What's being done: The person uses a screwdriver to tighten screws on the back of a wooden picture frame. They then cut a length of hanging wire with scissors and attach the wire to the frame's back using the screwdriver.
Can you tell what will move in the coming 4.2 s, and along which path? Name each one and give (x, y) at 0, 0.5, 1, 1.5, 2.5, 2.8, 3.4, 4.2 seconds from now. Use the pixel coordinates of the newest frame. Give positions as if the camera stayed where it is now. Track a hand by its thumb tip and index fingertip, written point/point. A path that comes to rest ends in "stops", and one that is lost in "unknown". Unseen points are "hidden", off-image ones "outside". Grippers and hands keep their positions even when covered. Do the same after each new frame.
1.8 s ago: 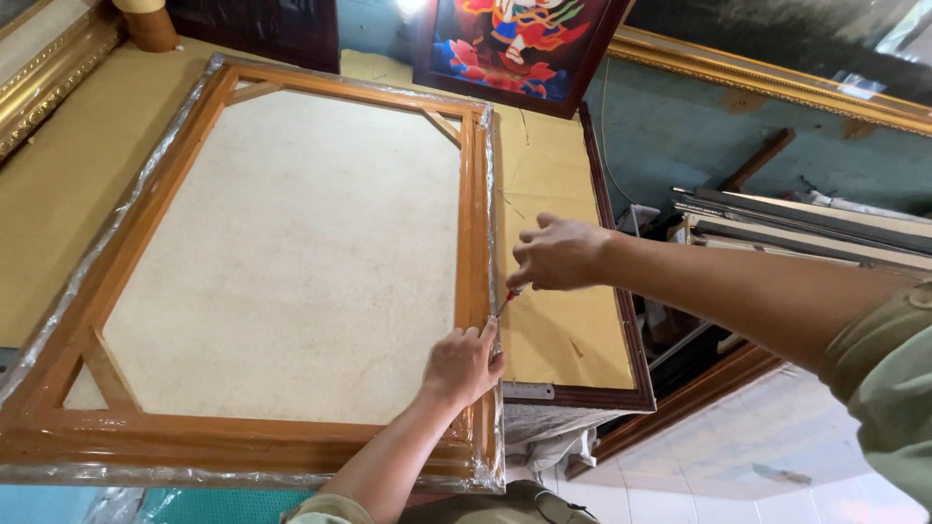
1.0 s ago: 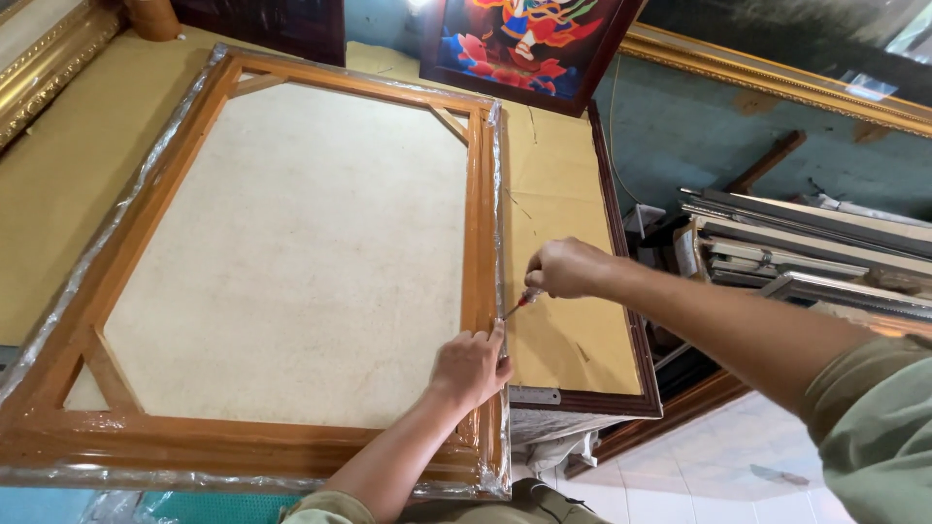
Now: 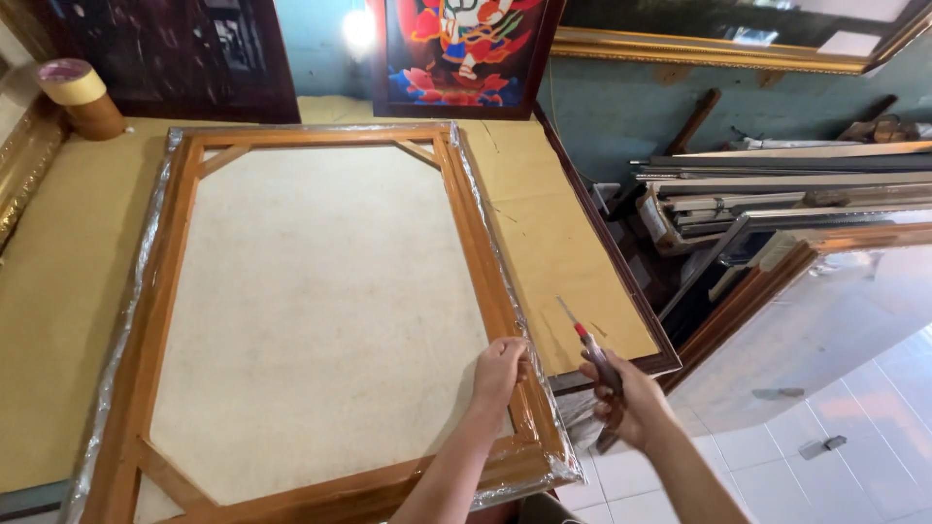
red and clear handled screwdriver: (588, 344) (587, 390) (528, 461) (523, 439) (365, 501) (359, 450) (282, 404) (343, 409)
small metal hanger with screw: hidden (542, 395) (513, 491) (454, 501) (321, 505) (264, 456) (233, 440) (268, 431)
left hand: (526, 346)/(534, 348) (506, 354)/(556, 351) (501, 444)/(536, 437) (422, 456)/(479, 437) (303, 520)/(317, 509) (256, 444)/(274, 441) (222, 450)/(227, 440) (265, 434)/(270, 430)
right hand: (604, 354)/(581, 356) (556, 399)/(557, 386) (513, 484)/(519, 479) (499, 472)/(510, 490) (326, 513)/outside (303, 476)/(317, 456) (252, 439)/(251, 438) (290, 432)/(312, 420)

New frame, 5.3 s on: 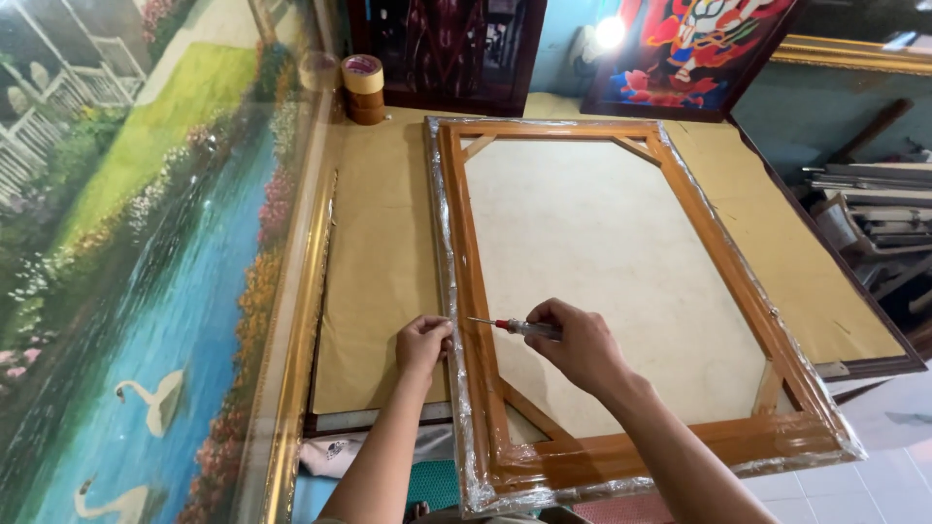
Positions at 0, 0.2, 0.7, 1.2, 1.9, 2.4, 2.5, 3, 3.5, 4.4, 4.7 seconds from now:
red and clear handled screwdriver: (514, 326) (503, 319) (496, 322) (493, 323) (483, 302) (466, 302) (464, 301) (460, 295) (461, 296) (482, 291) (489, 304)
right hand: (533, 344)/(529, 323) (520, 332)/(516, 314) (511, 336)/(505, 320) (511, 333)/(501, 326) (498, 303)/(484, 298) (476, 301)/(463, 301) (472, 301)/(459, 302) (469, 293)/(459, 294) (462, 295)/(471, 283) (493, 289)/(483, 280) (503, 301)/(492, 293)

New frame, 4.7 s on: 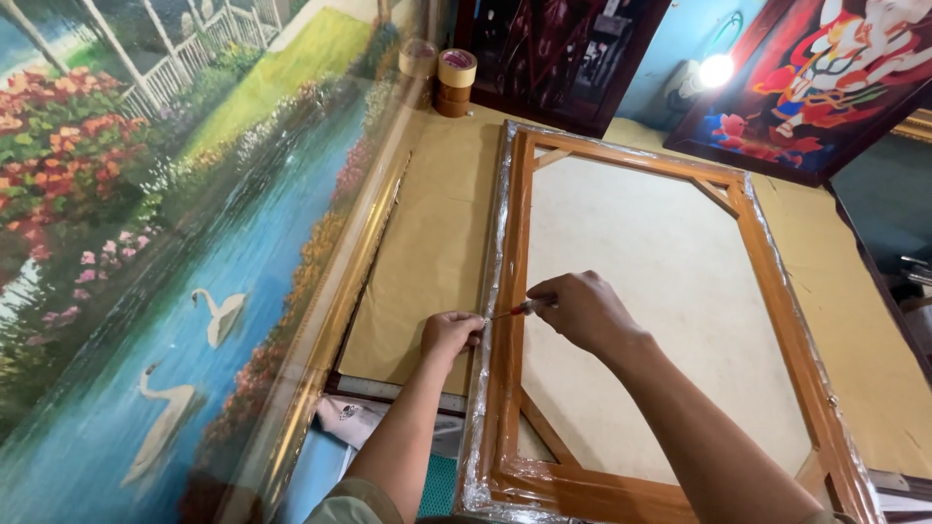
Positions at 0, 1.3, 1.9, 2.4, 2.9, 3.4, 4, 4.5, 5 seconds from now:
red and clear handled screwdriver: (527, 307) (522, 315) (521, 317) (509, 313) (500, 308) (517, 313) (505, 307) stops
right hand: (542, 307)/(533, 297) (529, 321)/(519, 311) (526, 325)/(517, 316) (531, 314)/(508, 317) (504, 308)/(500, 304) (523, 310)/(515, 310) (502, 305)/(505, 307) (505, 297)/(498, 300) (515, 300)/(503, 300)

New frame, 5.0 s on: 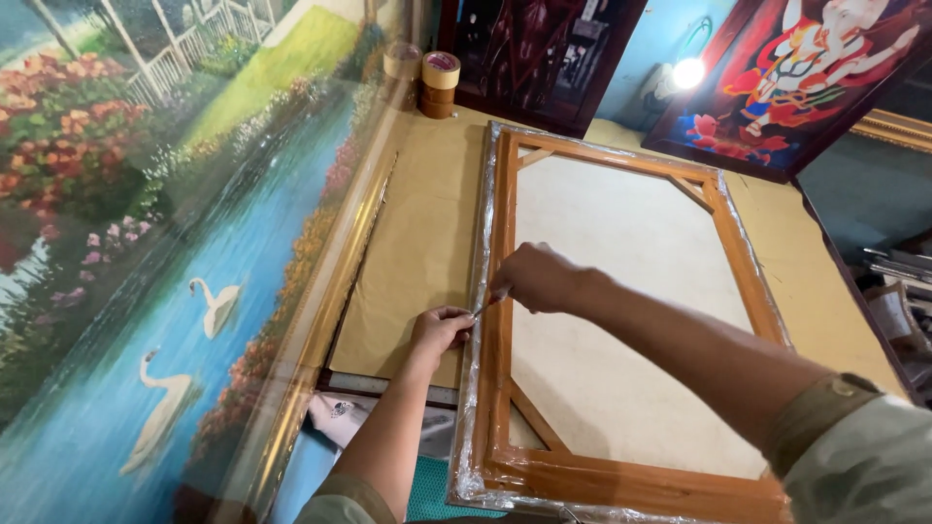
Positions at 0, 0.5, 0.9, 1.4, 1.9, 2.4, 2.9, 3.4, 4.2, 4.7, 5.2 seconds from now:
left hand: (475, 320)/(471, 314) (477, 326)/(471, 320) (477, 327)/(472, 319) (474, 338)/(475, 321) (474, 341)/(483, 329) (476, 341)/(480, 321) stops
right hand: (504, 290)/(492, 291) (514, 296)/(492, 296) (502, 292)/(518, 296) (502, 286)/(504, 297) (483, 290)/(478, 287) (498, 292)/(483, 301) (517, 283)/(494, 291) (503, 305)/(492, 267) (514, 285)/(496, 295) (515, 285)/(494, 291) (516, 286)/(484, 262)

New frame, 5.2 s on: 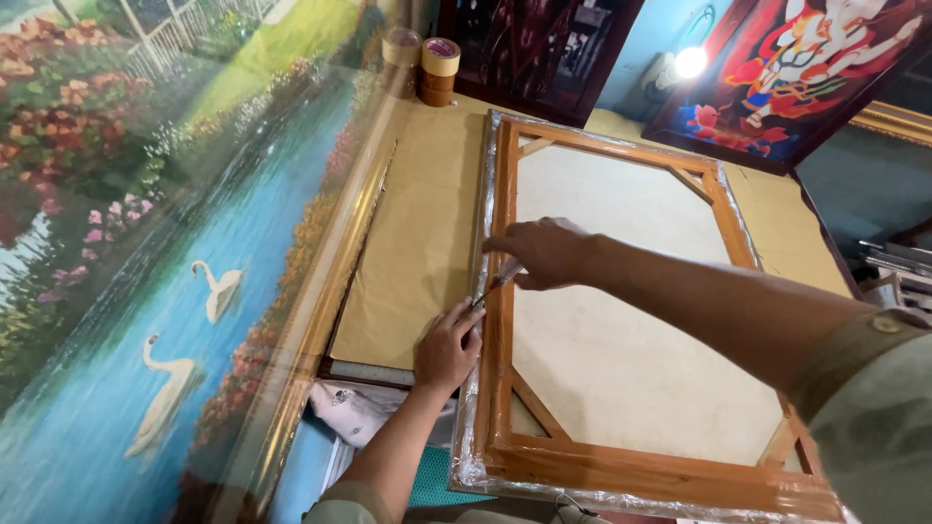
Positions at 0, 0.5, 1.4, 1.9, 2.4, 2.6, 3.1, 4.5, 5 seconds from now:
right hand: (517, 276)/(484, 252) (489, 280)/(500, 254) (497, 262)/(517, 268) (497, 269)/(517, 275) (500, 270)/(516, 278) (517, 265)/(487, 261) (516, 276)/(487, 259) (502, 274)/(513, 282) (492, 270)/(501, 279)

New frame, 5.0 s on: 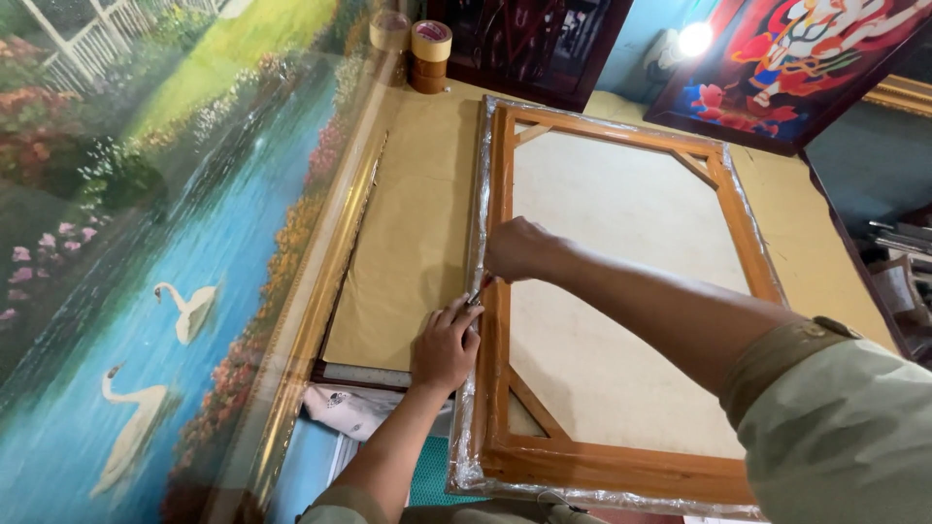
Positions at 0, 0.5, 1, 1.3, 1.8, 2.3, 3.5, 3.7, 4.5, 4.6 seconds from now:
right hand: (486, 268)/(495, 276) (489, 280)/(480, 282) (503, 274)/(486, 281) (506, 274)/(517, 282) (488, 261)/(498, 264) (467, 276)/(469, 275) (477, 283)/(466, 287) (468, 277)/(479, 273) (484, 265)/(485, 269) (495, 267)/(492, 269)

